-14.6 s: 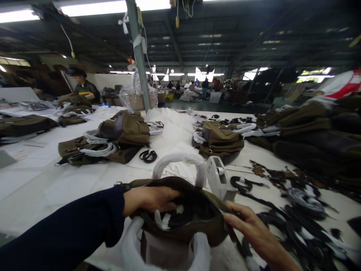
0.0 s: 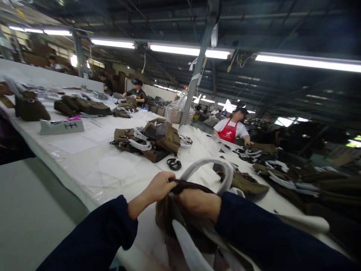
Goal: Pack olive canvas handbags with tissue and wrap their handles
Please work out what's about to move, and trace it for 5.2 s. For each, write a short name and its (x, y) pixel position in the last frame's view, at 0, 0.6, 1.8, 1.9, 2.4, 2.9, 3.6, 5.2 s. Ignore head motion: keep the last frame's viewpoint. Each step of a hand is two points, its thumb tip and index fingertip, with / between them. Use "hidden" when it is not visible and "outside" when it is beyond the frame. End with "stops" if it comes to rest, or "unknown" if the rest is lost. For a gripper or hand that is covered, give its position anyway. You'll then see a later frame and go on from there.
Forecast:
olive canvas handbag with white-wrapped handles: (191, 224) (195, 218) (196, 212) (194, 211) (189, 207) (178, 206) (184, 198) (199, 211)
large beige tissue paper sheet: (206, 222) (214, 215) (214, 215) (215, 211) (212, 200) (208, 187) hidden (278, 225)
left hand: (176, 184)/(174, 189) (175, 183)/(176, 182) (178, 179)/(177, 180) (177, 180)/(179, 179) (174, 198)/(175, 202) (171, 202)/(174, 199) (169, 215)/(158, 192) (236, 222)/(236, 186)
right hand: (183, 203)/(174, 206) (192, 195)/(185, 187) (184, 196)/(174, 194) (187, 195)/(176, 188) (177, 198)/(176, 202) (166, 201)/(159, 204) unknown

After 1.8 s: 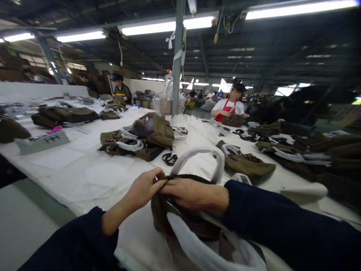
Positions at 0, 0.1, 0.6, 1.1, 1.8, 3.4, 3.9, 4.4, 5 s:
olive canvas handbag with white-wrapped handles: (189, 217) (186, 219) (177, 216) (159, 221) (172, 205) (191, 218) (198, 218) (197, 225) (192, 224)
large beige tissue paper sheet: (212, 217) (211, 214) (204, 203) (195, 190) hidden (293, 225) (273, 178) (225, 183) (212, 198)
left hand: (165, 181)/(164, 181) (162, 184)/(164, 181) (158, 208)/(159, 214) (150, 218)/(154, 214) (157, 228)/(144, 200) (237, 227)/(234, 178) (250, 220)/(244, 210) (207, 160)/(224, 167) (205, 203)/(206, 196)
right hand: (174, 199)/(162, 199) (177, 198)/(164, 192) (164, 205)/(164, 211) (146, 216)/(140, 219) unknown

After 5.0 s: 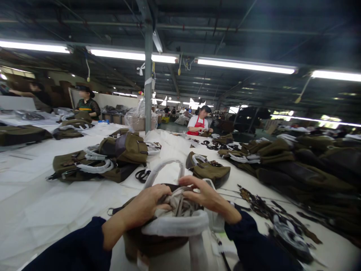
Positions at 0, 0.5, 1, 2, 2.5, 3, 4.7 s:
olive canvas handbag with white-wrapped handles: (161, 232) (163, 229) (165, 228) (161, 230) (163, 223) stops
large beige tissue paper sheet: (178, 203) (185, 211) (173, 219) (169, 205) hidden hidden hidden
left hand: (171, 209)/(173, 203) (182, 216)/(188, 208) (180, 215)/(182, 213) (167, 192)/(168, 194) unknown
right hand: (189, 195)/(183, 186) (199, 199)/(202, 203) (200, 205)/(201, 208) (182, 211)/(180, 211) (188, 203)/(181, 204) (200, 208)/(189, 187) (202, 202)/(212, 213)

